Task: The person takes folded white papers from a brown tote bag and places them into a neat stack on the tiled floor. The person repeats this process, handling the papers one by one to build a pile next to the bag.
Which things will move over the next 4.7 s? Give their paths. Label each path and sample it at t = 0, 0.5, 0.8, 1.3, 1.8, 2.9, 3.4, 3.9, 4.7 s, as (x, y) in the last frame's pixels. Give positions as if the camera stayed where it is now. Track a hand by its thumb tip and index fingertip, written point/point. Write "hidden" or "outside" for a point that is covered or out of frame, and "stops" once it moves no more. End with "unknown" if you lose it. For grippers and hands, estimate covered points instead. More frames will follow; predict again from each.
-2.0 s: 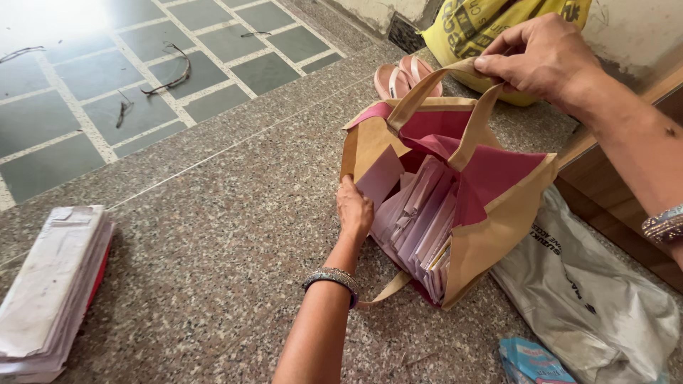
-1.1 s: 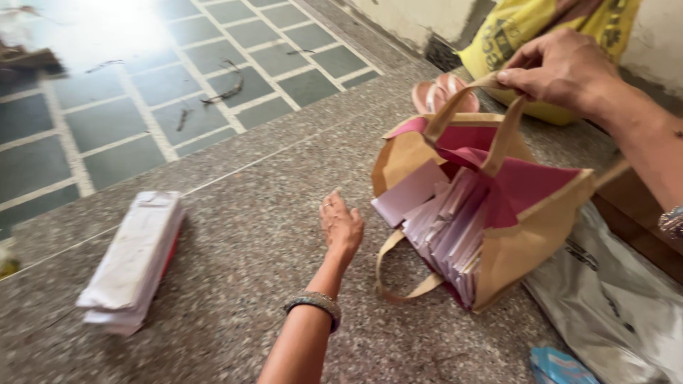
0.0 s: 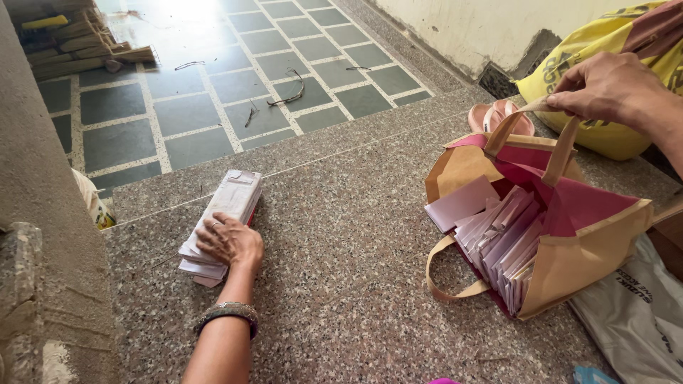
folded white paper: (223, 213) (228, 211) (225, 202) (234, 210) (240, 213) (298, 206) (366, 225) (354, 239) (342, 219)
left hand: (244, 234)/(210, 214) (240, 232)/(207, 226) (224, 232)/(215, 230) (251, 228)/(228, 223) (244, 239)/(217, 226) (284, 213)/(277, 207) (339, 215)/(337, 213) (335, 263)/(319, 237) (316, 221)/(317, 229)
right hand: (546, 107)/(562, 101) (547, 108)/(564, 107) (547, 109)/(565, 108) (546, 109)/(564, 108) (545, 108)/(562, 104) (553, 105)/(569, 105) stops

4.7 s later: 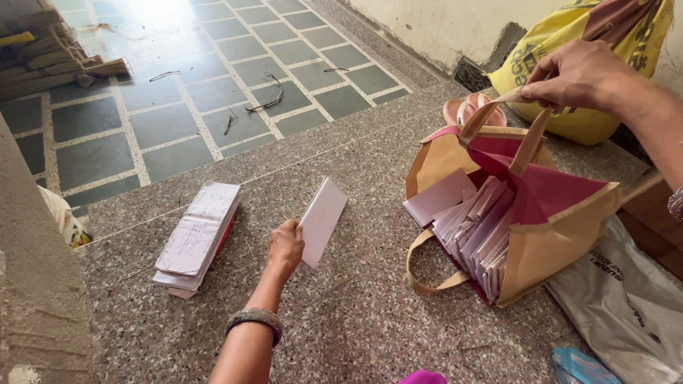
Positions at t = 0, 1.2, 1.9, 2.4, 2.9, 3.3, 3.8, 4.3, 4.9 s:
tan tote bag with pink lining: (519, 205) (522, 188) (516, 188) (515, 189) (517, 197) (525, 203) stops
folded white paper: (321, 221) (438, 187) (444, 184) (448, 183) (454, 192) stops
folded white paper with writing: (198, 228) (198, 228) (198, 228) (198, 228) (198, 228) (198, 228) (214, 219) (213, 218) (186, 189)
left hand: (299, 225)/(300, 232) (418, 195)/(418, 185) (409, 208)/(401, 201) (422, 206)/(415, 204) (369, 203)/(359, 196) (300, 217)/(291, 212) (223, 252)/(194, 225) (213, 245)/(205, 239) (180, 210)/(182, 214)
right hand: (524, 95)/(533, 92) (536, 69)/(537, 65) (529, 76)/(530, 76) (526, 77)/(527, 77) (525, 82)/(530, 82) (523, 89)/(537, 86) (519, 93)/(535, 90) (520, 94)/(538, 88) (522, 95)/(541, 92)

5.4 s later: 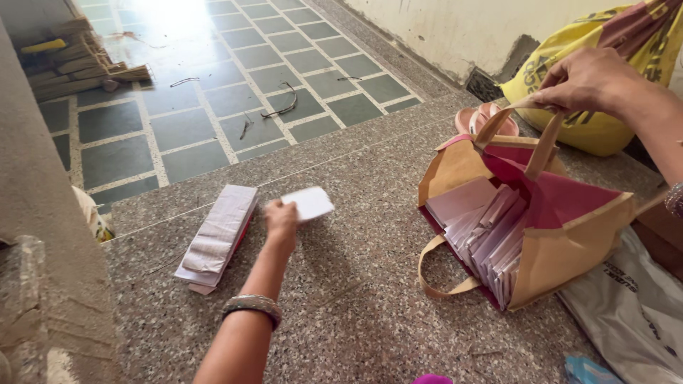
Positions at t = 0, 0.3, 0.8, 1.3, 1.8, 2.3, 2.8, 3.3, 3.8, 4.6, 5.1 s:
tan tote bag with pink lining: (531, 210) (529, 210) (528, 207) (529, 200) (524, 196) (520, 189) (523, 190) (524, 194) (530, 211) (539, 216) (537, 214)
folded white paper with writing: (306, 205) (332, 231) (371, 236) (445, 212) (470, 191) (463, 193) (462, 191) (462, 187) (465, 199) stops
left hand: (293, 205)/(290, 201) (326, 241)/(326, 237) (353, 238)/(356, 234) (428, 203)/(436, 195) (455, 185)/(452, 169) (442, 205)/(431, 190) (441, 215)/(433, 209) (435, 215)/(428, 200) (379, 211)/(374, 197) (246, 247)/(231, 223) (223, 260)/(202, 236)
right hand: (534, 102)/(548, 101) (532, 103)/(544, 101) (537, 100)/(544, 94) (537, 90)/(545, 90) (544, 92)/(546, 90) (534, 95)/(536, 92) (530, 95)/(531, 91) (537, 95)/(539, 91) (531, 104)/(540, 101) (533, 111)/(548, 106) (530, 109)/(545, 102)

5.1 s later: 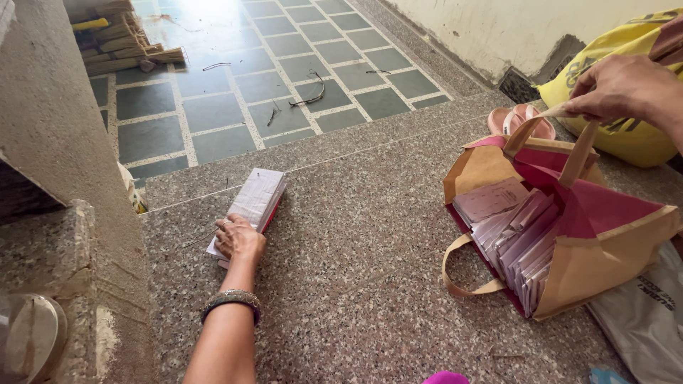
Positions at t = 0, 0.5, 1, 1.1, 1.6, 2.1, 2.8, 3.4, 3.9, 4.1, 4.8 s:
tan tote bag with pink lining: (563, 220) (561, 222) (557, 222) (556, 222) (554, 227) (558, 228) (563, 215) (545, 208) (534, 211) (535, 211) (521, 227)
creased folded white paper: (252, 205) (253, 207) (299, 189) (317, 189) (414, 189) (505, 194) (511, 198) (491, 194) (482, 200) hidden hidden
left hand: (246, 242)/(228, 217) (258, 241)/(225, 221) (309, 212)/(276, 197) (324, 208)/(290, 192) (417, 211)/(381, 188) (517, 217)/(472, 190) (528, 223)/(493, 195) (491, 210)/(477, 187) (479, 219)/(468, 197) (470, 215)/(457, 196) (415, 200)/(401, 188)
right hand: (566, 112)/(581, 107) (544, 121)/(563, 111) (523, 152)/(527, 127) (522, 147)/(524, 127) (512, 138)/(509, 139) (535, 131)/(533, 125) (550, 115)/(557, 124) (569, 133)/(570, 140) (545, 152)/(548, 145) (525, 156)/(523, 149) (436, 174)/(434, 150)

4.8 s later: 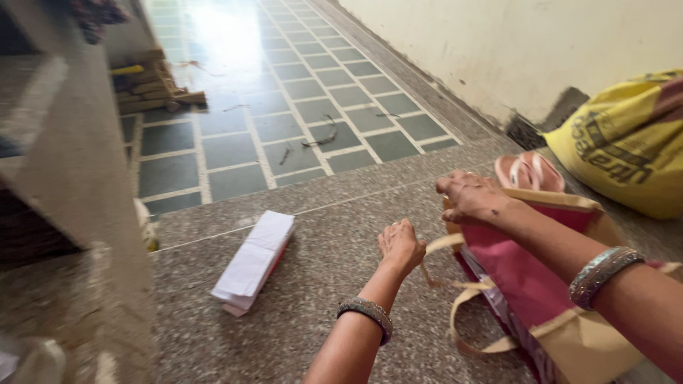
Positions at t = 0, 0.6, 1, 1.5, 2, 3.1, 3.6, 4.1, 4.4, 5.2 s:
tan tote bag with pink lining: (544, 279) (544, 279) (544, 279) (544, 279) (544, 279) (544, 279) (544, 279) (568, 281) (572, 278) (562, 249)
folded white paper with center crease: (255, 256) (255, 256) (265, 244) (270, 242) (282, 248) (402, 259) (430, 267) (441, 259) (478, 269) (498, 244)
left hand: (423, 243)/(409, 230) (318, 248)/(306, 236) (261, 270)/(251, 263) (252, 275)/(248, 268) (273, 267)/(263, 255) (387, 280)/(377, 253) (410, 284)/(407, 254) (417, 276)/(418, 244) (453, 274)/(457, 250) (484, 245)/(477, 231)
right hand: (444, 219)/(442, 195) (323, 237)/(324, 224) (275, 268)/(278, 265) (276, 274)/(283, 271) (297, 272)/(303, 261) (411, 275)/(417, 258) (459, 288)/(460, 276) (525, 258)/(531, 239) (551, 245)/(557, 232) (556, 247)/(554, 228)

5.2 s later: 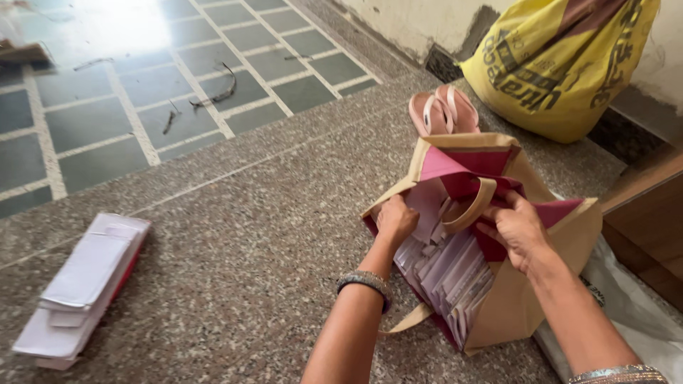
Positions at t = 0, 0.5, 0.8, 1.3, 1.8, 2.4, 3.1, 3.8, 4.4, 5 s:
tan tote bag with pink lining: (482, 237) (482, 227) (485, 234) (476, 252) (463, 276) outside stops
folded white paper with center crease: (425, 209) (425, 202) (425, 198) (420, 201) (408, 215) hidden hidden hidden hidden hidden
small folded white paper: (94, 262) (94, 262) (94, 262) (94, 262) (94, 262) (94, 262) (94, 262) (114, 249) (126, 239) (228, 231)
left hand: (410, 212)/(403, 195) (414, 207)/(396, 201) (420, 217)/(397, 199) (427, 231)/(394, 216) (416, 248)/(396, 233) (340, 263)/(324, 246) (186, 251)/(177, 244) (126, 275)/(88, 263) (146, 253)/(126, 242) (242, 245)/(223, 229)
right hand: (484, 209)/(482, 186) (484, 205)/(483, 184) (480, 205)/(478, 185) (472, 208)/(471, 194) (461, 221)/(459, 217) (369, 233)/(369, 233) (203, 266)/(213, 256) (144, 288)/(157, 272) (186, 261)/(196, 253) (294, 233)/(301, 224)

